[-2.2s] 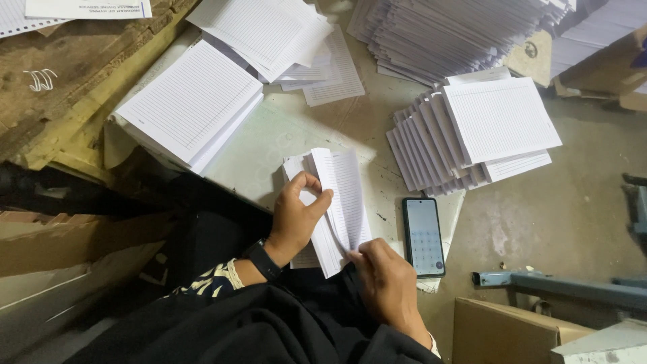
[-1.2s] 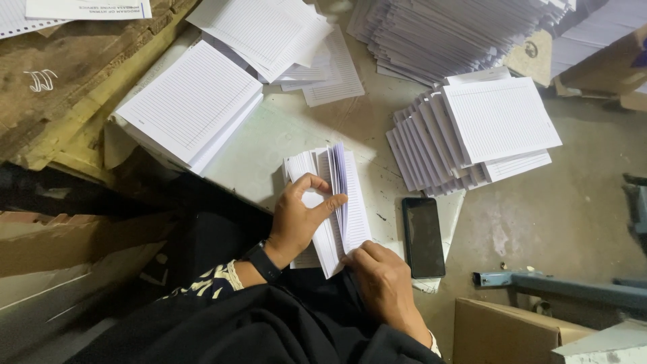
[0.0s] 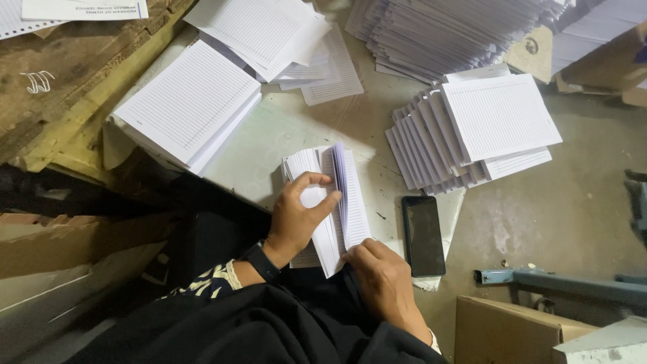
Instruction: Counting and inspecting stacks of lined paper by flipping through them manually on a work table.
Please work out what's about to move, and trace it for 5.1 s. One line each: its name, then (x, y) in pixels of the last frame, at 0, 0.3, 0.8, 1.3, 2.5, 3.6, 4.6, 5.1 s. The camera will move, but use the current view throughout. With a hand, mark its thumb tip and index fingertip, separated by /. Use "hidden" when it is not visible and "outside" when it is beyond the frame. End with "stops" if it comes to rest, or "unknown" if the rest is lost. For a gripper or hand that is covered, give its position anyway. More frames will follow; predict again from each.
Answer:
left hand: (337, 194)/(331, 184) (344, 198)/(326, 188) (340, 195)/(324, 188) (329, 195)/(320, 187) (342, 198)/(325, 192) (319, 197)/(314, 171) (341, 197)/(325, 188) (340, 196)/(325, 189)

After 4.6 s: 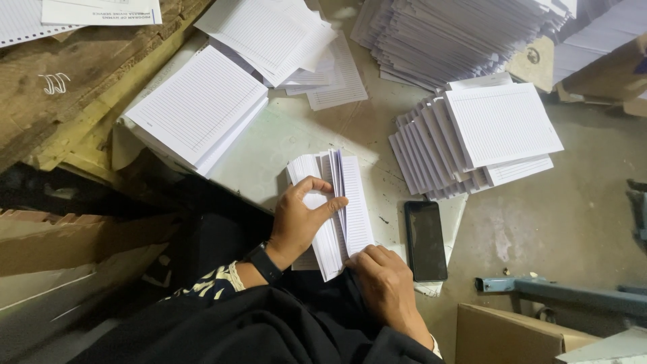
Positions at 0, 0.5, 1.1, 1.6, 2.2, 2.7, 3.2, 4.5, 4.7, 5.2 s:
left hand: (345, 201)/(330, 192) (345, 200)/(329, 192) (335, 200)/(329, 200) (320, 199)/(313, 193) (321, 196)/(334, 190) (341, 203)/(334, 196) (332, 199)/(334, 190) (349, 208)/(332, 198) stops
right hand: (360, 260)/(352, 267) (357, 260)/(352, 267) (353, 263)/(349, 270) (364, 258)/(371, 261) (363, 259)/(374, 261) (349, 260)/(356, 269) (357, 255)/(366, 259) (348, 265)/(351, 273) stops

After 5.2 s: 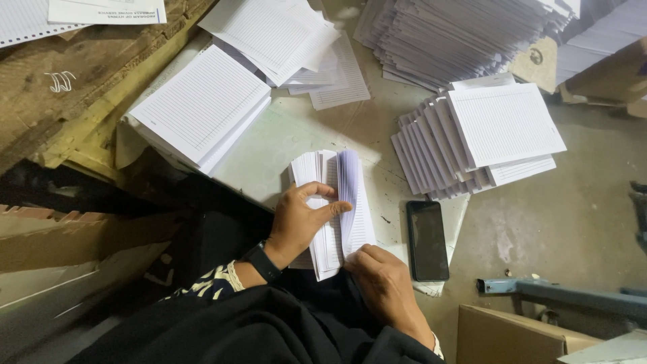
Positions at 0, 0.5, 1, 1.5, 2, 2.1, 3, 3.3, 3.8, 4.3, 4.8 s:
left hand: (351, 208)/(335, 197) (348, 207)/(334, 197) (346, 206)/(333, 196) (347, 206)/(333, 197) (328, 196)/(321, 200) (327, 197)/(316, 190) (350, 204)/(335, 196) (350, 203)/(336, 196) (351, 205)/(335, 196) (341, 197)/(334, 199) (351, 202)/(337, 199)
right hand: (351, 261)/(351, 270) (348, 261)/(355, 270) (348, 261)/(354, 269) (347, 262)/(353, 270) (362, 254)/(374, 266) (357, 257)/(374, 266) (348, 259)/(354, 269) stops

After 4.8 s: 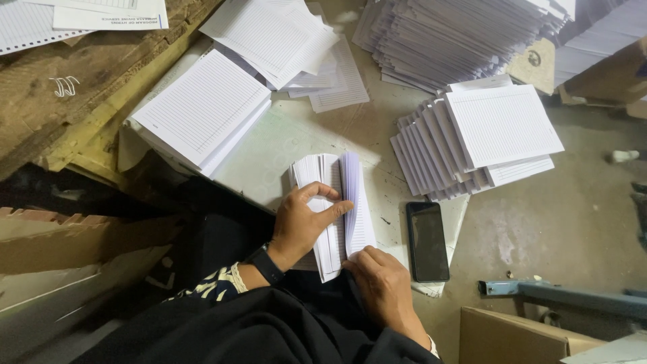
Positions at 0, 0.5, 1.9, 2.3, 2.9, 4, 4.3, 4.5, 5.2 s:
left hand: (351, 204)/(336, 201) (350, 205)/(335, 200) (343, 203)/(333, 201) (326, 201)/(318, 196) (353, 207)/(337, 197) (331, 201)/(327, 204) (324, 199)/(336, 182) (347, 204)/(337, 189) (350, 210)/(333, 191)
right hand: (347, 260)/(359, 273) (348, 260)/(356, 272) (347, 259)/(357, 272) (359, 257)/(374, 268) (350, 260)/(354, 270) (357, 257)/(373, 266) (346, 259)/(355, 269) stops

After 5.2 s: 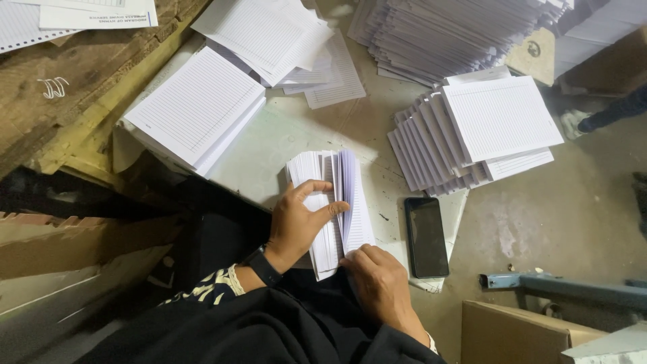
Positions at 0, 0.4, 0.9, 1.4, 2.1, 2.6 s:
left hand: (347, 207)/(329, 188) (345, 206)/(331, 192) (327, 201)/(323, 202) (342, 199)/(333, 186) (346, 204)/(331, 190) (345, 204)/(331, 191)

